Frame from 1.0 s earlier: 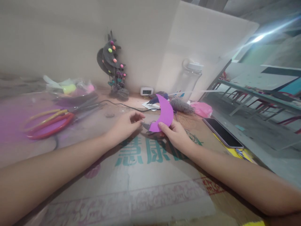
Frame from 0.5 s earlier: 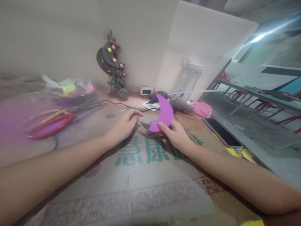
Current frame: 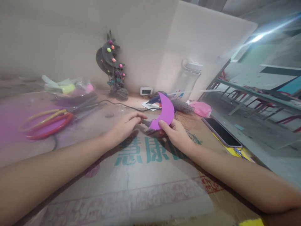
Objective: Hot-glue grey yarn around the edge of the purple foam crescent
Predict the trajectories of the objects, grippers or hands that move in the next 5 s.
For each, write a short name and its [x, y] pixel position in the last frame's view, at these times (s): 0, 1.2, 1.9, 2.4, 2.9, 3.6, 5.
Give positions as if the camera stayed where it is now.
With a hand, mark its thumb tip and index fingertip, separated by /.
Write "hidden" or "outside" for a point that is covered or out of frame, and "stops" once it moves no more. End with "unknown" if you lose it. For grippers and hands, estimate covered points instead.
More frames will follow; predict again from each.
purple foam crescent with grey piece: [167, 114] [171, 121] [173, 128] [174, 131] [167, 114] [168, 112] [166, 110]
left hand: [141, 118]/[146, 119] [147, 119]/[144, 125] [149, 124]/[146, 130] [151, 126]/[148, 132] [145, 117]/[141, 124] [145, 116]/[141, 124] [146, 120]/[144, 128]
right hand: [159, 120]/[162, 131] [158, 128]/[158, 117] [152, 125]/[154, 127] [153, 125]/[154, 128] [157, 127]/[157, 128] [156, 124]/[158, 133] [157, 121]/[160, 132]

